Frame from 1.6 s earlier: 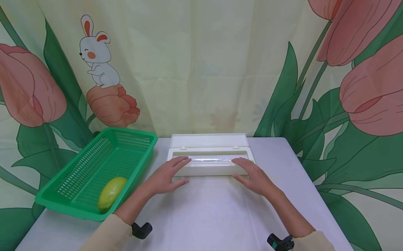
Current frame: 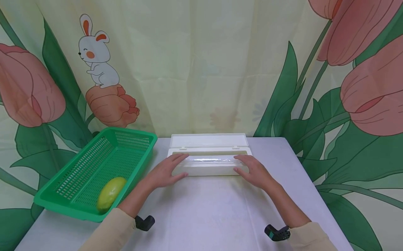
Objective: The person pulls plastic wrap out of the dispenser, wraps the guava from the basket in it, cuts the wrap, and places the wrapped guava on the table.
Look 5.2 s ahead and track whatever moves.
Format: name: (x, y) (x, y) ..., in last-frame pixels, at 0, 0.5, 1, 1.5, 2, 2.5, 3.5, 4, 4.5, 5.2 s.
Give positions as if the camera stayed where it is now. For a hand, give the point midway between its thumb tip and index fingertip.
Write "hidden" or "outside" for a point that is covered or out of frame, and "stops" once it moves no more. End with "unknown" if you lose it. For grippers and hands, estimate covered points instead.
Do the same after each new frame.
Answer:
left hand: (190, 165) (188, 164) (186, 164) (186, 164) (186, 163) (186, 162) (183, 158) stops
right hand: (236, 164) (236, 163) (236, 163) (236, 162) (237, 161) (237, 159) (237, 158) (238, 158) stops

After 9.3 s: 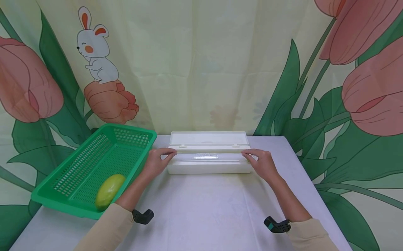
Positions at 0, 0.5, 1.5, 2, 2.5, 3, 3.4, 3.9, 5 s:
right hand: (245, 154) (245, 154) (247, 153) (248, 154) (250, 155) (251, 155) stops

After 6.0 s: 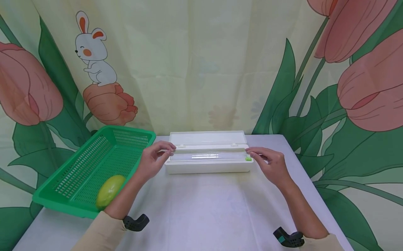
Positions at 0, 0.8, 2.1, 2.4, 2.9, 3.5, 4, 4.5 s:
left hand: (173, 152) (173, 153) (169, 153) (169, 153) (169, 152) (167, 153) (166, 152) (164, 152)
right hand: (252, 153) (254, 154) (257, 155) (258, 155) (260, 155) (261, 157) stops

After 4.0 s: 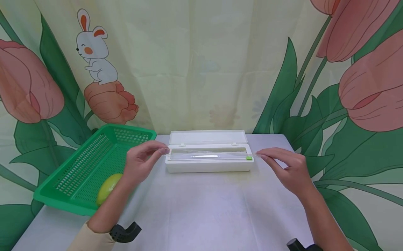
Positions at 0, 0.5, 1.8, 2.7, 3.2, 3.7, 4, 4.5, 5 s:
clear plastic wrap: (211, 154) (211, 154) (212, 157) (210, 158) (211, 159) (211, 160) stops
left hand: (166, 151) (165, 151) (159, 153) (155, 158) (154, 160) (151, 162) stops
right hand: (263, 156) (265, 157) (272, 162) (276, 164) (279, 165) (283, 169) (285, 170) (288, 174) (287, 170)

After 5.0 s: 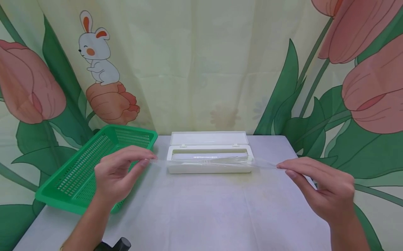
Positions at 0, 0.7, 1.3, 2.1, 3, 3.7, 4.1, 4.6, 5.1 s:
clear plastic wrap: (213, 162) (213, 161) (213, 162) (212, 168) (212, 174) (211, 178) (212, 181) stops
left hand: (150, 162) (154, 159) (159, 157) (165, 160) (170, 164) (173, 170) (172, 170) stops
right hand: (289, 171) (283, 166) (277, 165) (269, 167) (261, 171) (258, 178) (257, 183) (260, 186) (259, 192)

